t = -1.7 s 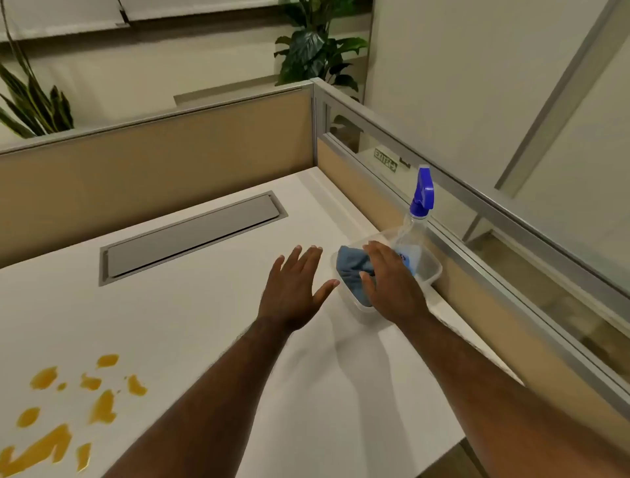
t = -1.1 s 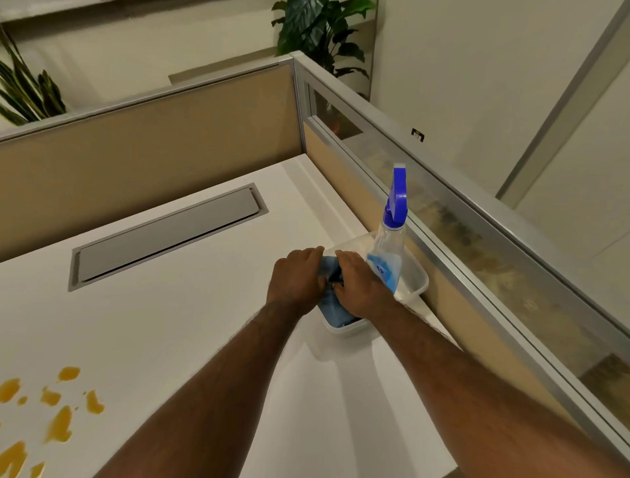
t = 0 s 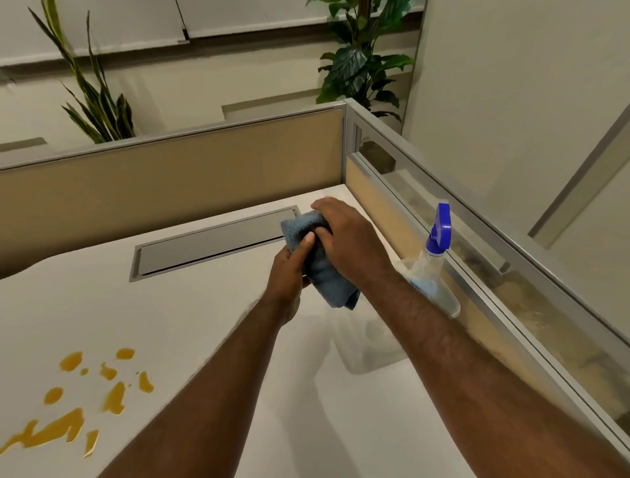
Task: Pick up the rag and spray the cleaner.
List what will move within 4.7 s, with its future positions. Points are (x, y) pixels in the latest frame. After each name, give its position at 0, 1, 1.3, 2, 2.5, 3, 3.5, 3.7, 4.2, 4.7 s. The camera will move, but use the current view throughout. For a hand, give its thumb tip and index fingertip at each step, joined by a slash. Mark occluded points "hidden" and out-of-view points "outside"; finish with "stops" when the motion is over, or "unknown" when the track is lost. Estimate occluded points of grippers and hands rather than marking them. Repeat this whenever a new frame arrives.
blue cleaning rag: (321, 263) (243, 273) (232, 263) (210, 269) (209, 272) (210, 277) (212, 275) (218, 275) (212, 294) (199, 320)
spray bottle with blue trigger: (430, 260) (418, 275) (408, 256) (282, 353) (283, 354) (280, 348) (284, 345) (288, 329) (302, 320) (303, 336)
left hand: (308, 236)/(316, 233) (223, 244)/(229, 250) (211, 236)/(215, 240) (192, 244)/(198, 243) (193, 250)/(197, 247) (197, 252)/(203, 250) (196, 250)/(204, 249) (195, 252)/(206, 253) (188, 272)/(200, 275) (177, 297)/(191, 299)
right hand: (313, 225)/(312, 201) (406, 230)/(417, 222) (391, 207)/(403, 194) (211, 295)/(223, 290) (212, 292)/(225, 288) (214, 287)/(224, 286) (223, 289)/(230, 286) (242, 284)/(251, 278) (266, 280)/(285, 272) (261, 320)/(320, 283)

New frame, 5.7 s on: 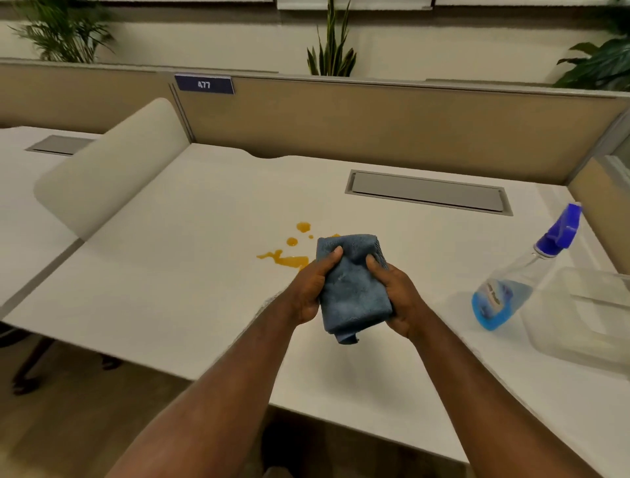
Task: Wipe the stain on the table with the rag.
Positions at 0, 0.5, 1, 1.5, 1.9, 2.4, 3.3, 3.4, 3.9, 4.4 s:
blue cleaning rag: (352, 286) (389, 239) (361, 249) (350, 242) (320, 247) (335, 217) (286, 260) (304, 261) (314, 279) (272, 249)
left hand: (346, 249)/(355, 261) (252, 249)/(238, 230) (240, 265)/(231, 242) (234, 268)/(226, 249) (233, 268)/(228, 250) (232, 265)/(227, 247) (228, 263)/(223, 245) stops
right hand: (363, 258)/(353, 262) (383, 232)/(397, 235) (340, 246)/(367, 234) (326, 240)/(347, 226) (311, 261)/(315, 239) (318, 214)/(332, 208) (292, 277)/(279, 259) (308, 278)/(295, 259) (294, 294)/(302, 275) (251, 263)/(257, 235)

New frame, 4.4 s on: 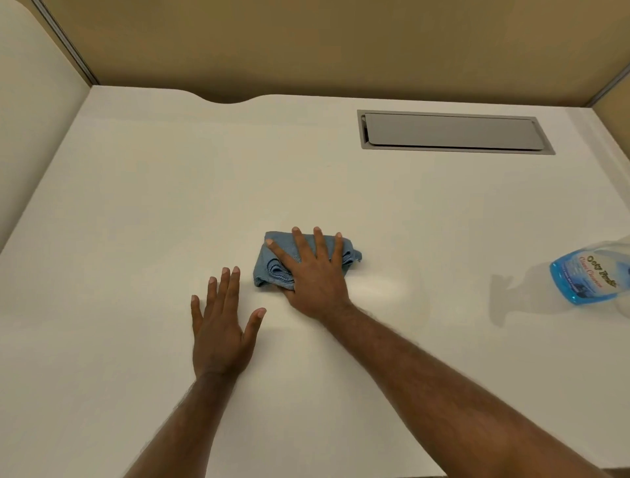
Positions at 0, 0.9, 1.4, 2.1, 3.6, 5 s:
blue cleaning rag: (303, 257) (352, 210) (305, 251) (425, 291) (385, 238) (356, 260)
right hand: (278, 283)/(276, 240) (317, 215)/(332, 184) (297, 281)/(281, 251) (418, 311)/(414, 272) (373, 258)/(365, 221) (329, 279)/(337, 244)

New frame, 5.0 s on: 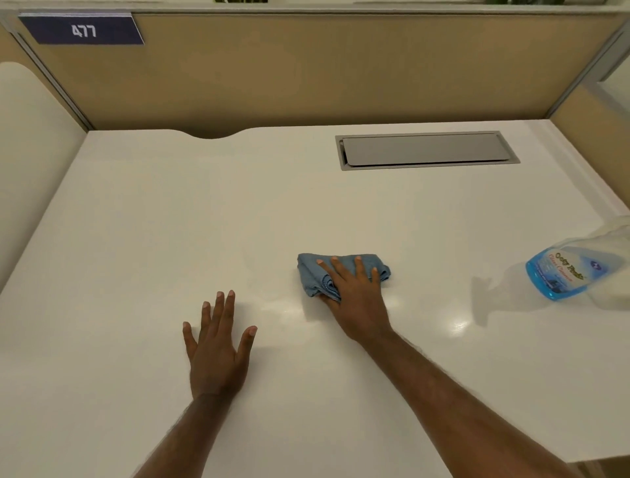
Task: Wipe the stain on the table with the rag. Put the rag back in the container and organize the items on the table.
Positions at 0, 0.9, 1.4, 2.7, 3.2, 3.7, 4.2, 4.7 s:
blue cleaning rag: (341, 273) (409, 271) (594, 316) outside outside outside (622, 249) outside
left hand: (248, 325)/(227, 293) (396, 273)/(394, 253) (578, 323)/(547, 302) outside outside outside outside/(604, 298) outside/(593, 303)
right hand: (317, 293)/(322, 259) (463, 258)/(443, 273) (599, 316)/(591, 296) outside outside outside (628, 252)/outside outside/(627, 245)

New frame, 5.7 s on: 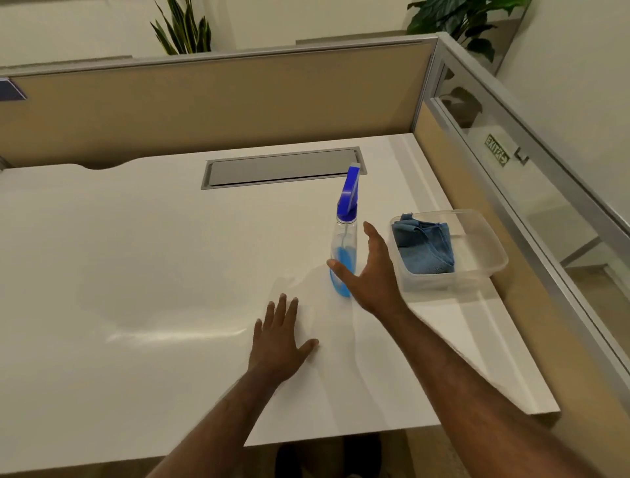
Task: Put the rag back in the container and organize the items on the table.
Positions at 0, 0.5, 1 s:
spray bottle with blue trigger: (345, 237) (362, 232) (510, 183)
left hand: (317, 336)/(292, 295) (334, 329)/(316, 290) (357, 317)/(341, 278)
right hand: (329, 257)/(364, 224) (347, 232)/(368, 226) (487, 189)/(517, 183)

